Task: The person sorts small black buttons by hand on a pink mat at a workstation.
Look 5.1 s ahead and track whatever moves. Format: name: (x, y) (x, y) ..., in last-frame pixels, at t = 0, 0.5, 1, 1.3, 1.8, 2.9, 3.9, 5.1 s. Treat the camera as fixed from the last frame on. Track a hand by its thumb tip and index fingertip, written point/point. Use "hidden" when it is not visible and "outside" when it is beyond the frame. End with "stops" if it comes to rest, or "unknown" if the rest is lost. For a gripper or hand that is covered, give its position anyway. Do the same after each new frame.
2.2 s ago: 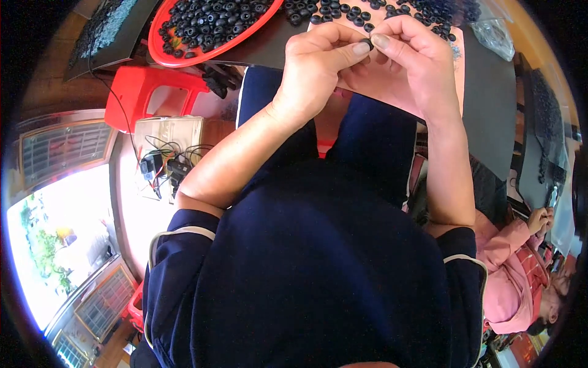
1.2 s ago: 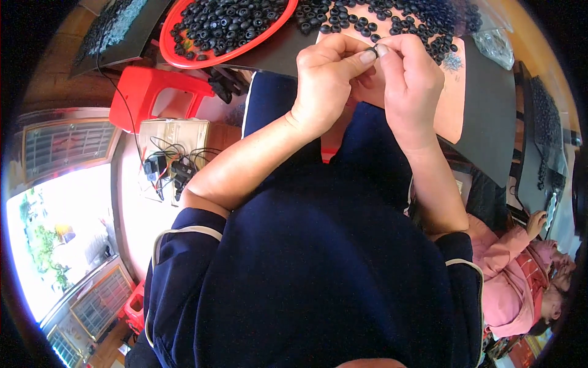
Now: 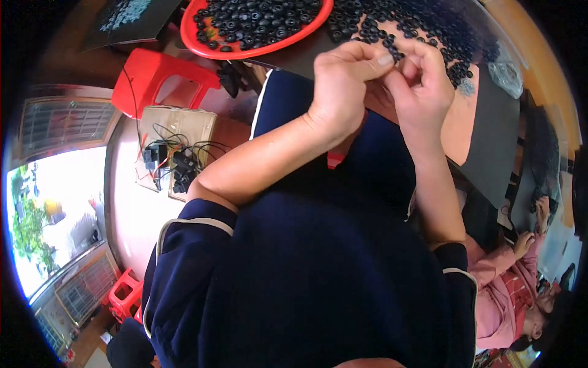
small black button: (394, 57) (402, 70) hidden hidden hidden hidden hidden hidden
small black button: hidden hidden hidden hidden (423, 86) (412, 99) (404, 89) (403, 89)
left hand: (386, 55)/(390, 61) (398, 66)/(400, 72) outside (314, 4)/outside (406, 80)/(410, 82) (409, 95)/(408, 95) (402, 94)/(402, 92) (403, 95)/(401, 92)
right hand: (387, 63)/(399, 52) (399, 73)/(405, 71) (459, 75)/(465, 68) (433, 75)/(437, 72) (418, 93)/(432, 85) (425, 111)/(435, 107) (428, 94)/(429, 93) (442, 100)/(444, 95)

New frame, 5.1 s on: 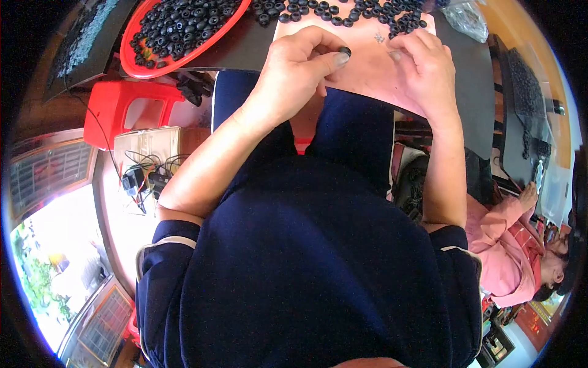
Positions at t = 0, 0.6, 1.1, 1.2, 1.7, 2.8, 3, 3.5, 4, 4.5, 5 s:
small black button: (344, 52) (344, 51) (346, 51) (345, 51) (344, 52) (350, 66) (352, 67) (351, 67) (350, 67) (350, 61) (317, 27)
left hand: (344, 58)/(344, 55) (343, 58)/(343, 52) (345, 56)/(344, 54) (344, 55)/(343, 54) (346, 57)/(347, 57) (351, 71)/(350, 68) (354, 73)/(352, 70) (353, 74)/(351, 71) (353, 72)/(351, 69) (348, 67)/(345, 64) (309, 27)/(315, 28)
right hand: (395, 54)/(396, 48) (397, 56)/(393, 49) (367, 49)/(362, 40) (363, 53)/(358, 44) (361, 58)/(353, 46) outside outside outside outside outside (354, 15)/(354, 10)

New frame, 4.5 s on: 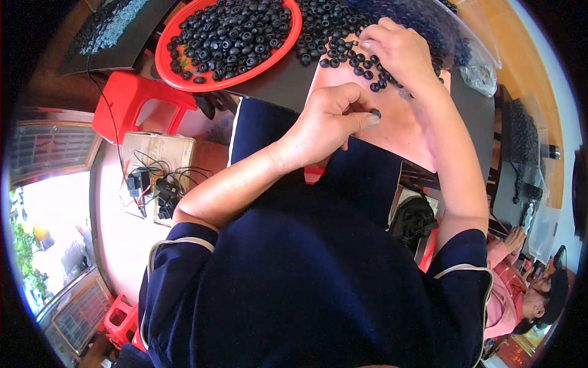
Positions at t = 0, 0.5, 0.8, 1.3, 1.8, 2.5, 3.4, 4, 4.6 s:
small black button: (376, 114) (356, 79) (354, 52) (358, 63) (365, 83) (369, 92) (372, 94) (375, 101) hidden
left hand: (374, 120)/(371, 115) (349, 79)/(353, 79) (343, 51)/(352, 58) (348, 64)/(357, 68) (361, 85)/(367, 82) (366, 94)/(370, 90) (367, 98)/(368, 96) (371, 101)/(370, 104) (257, 4)/(253, 1)
right hand: (369, 43)/(366, 40) (389, 74)/(390, 69) (341, 117)/(342, 113) (336, 125)/(339, 118) (382, 80)/(374, 73) (382, 90)/(379, 86) (383, 97)/(385, 89) (372, 104)/(382, 106) (428, 97)/(434, 92)

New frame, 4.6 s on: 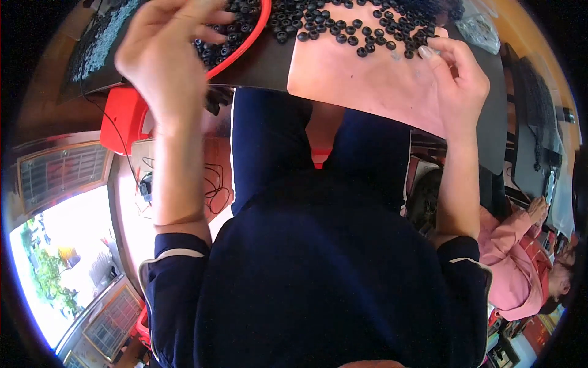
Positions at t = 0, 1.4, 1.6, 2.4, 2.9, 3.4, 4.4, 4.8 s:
left hand: outside (366, 76)/(368, 62) (391, 75)/(388, 68) (409, 75)/(409, 71) (392, 71)/(389, 62) (331, 60)/(332, 54) (366, 68)/(375, 64) (348, 61)/(357, 52)
right hand: (422, 53)/(427, 46) (406, 70)/(406, 62) (411, 81)/(413, 71) (418, 70)/(419, 73) (422, 70)/(429, 66) (398, 90)/(402, 82) (414, 72)/(418, 65) (410, 70)/(413, 65)

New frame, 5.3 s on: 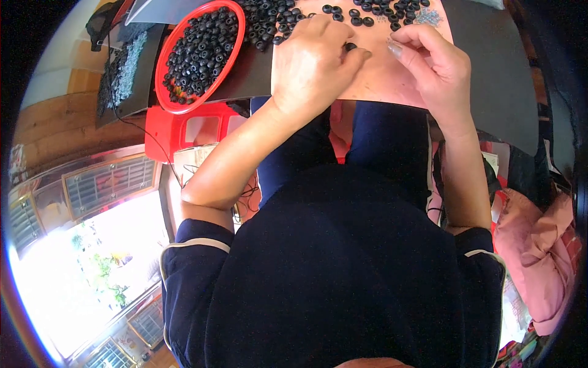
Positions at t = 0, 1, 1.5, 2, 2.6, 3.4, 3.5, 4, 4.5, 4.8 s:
small black button: (350, 47) (340, 45) (334, 43) (334, 51) (334, 61) (319, 57) (318, 58) (318, 54) (327, 50) (329, 53)
left hand: (354, 52)/(346, 47) (346, 53)/(336, 39) (334, 46)/(333, 34) (348, 59)/(333, 50) (344, 71)/(332, 48) (327, 62)/(328, 51) (324, 66)/(324, 53) (320, 61)/(319, 53) (319, 50)/(330, 51) (321, 51)/(335, 54)
right hand: (395, 45)/(395, 39) (395, 48)/(395, 41) (390, 51)/(392, 45) (367, 53)/(362, 44) (373, 51)/(368, 41) (368, 53)/(367, 45) (369, 53)/(368, 46) (370, 54)/(369, 46) (357, 51)/(352, 41) (350, 49)/(341, 40)

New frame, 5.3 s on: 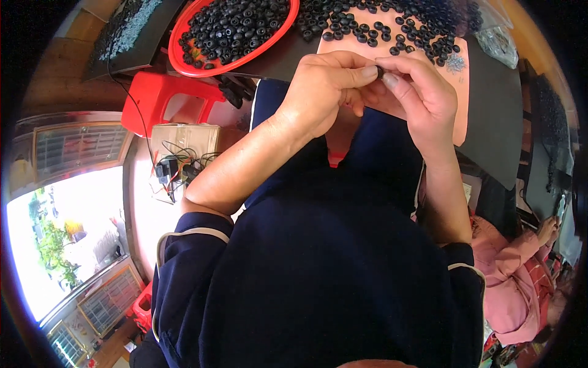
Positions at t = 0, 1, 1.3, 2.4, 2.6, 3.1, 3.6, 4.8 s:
small black button: (379, 72) (381, 76) (384, 77) (382, 82) (382, 81) (377, 74) (373, 61) (364, 31)
small black button insert: hidden hidden hidden hidden (400, 31) (401, 26) (379, 52) hidden
left hand: (373, 68)/(378, 75) (381, 81)/(383, 80) (384, 83)/(385, 82) (382, 88)/(381, 86) (383, 86)/(382, 84) (375, 78)/(378, 77) (369, 64)/(373, 62) (355, 33)/(364, 37)
right hand: (387, 78)/(384, 67) (413, 22)/(409, 12) (401, 13)/(393, 1) (412, 20)/(410, 13) (405, 29)/(402, 22) (411, 27)/(405, 24) (385, 54)/(375, 47) (355, 81)/(352, 70)

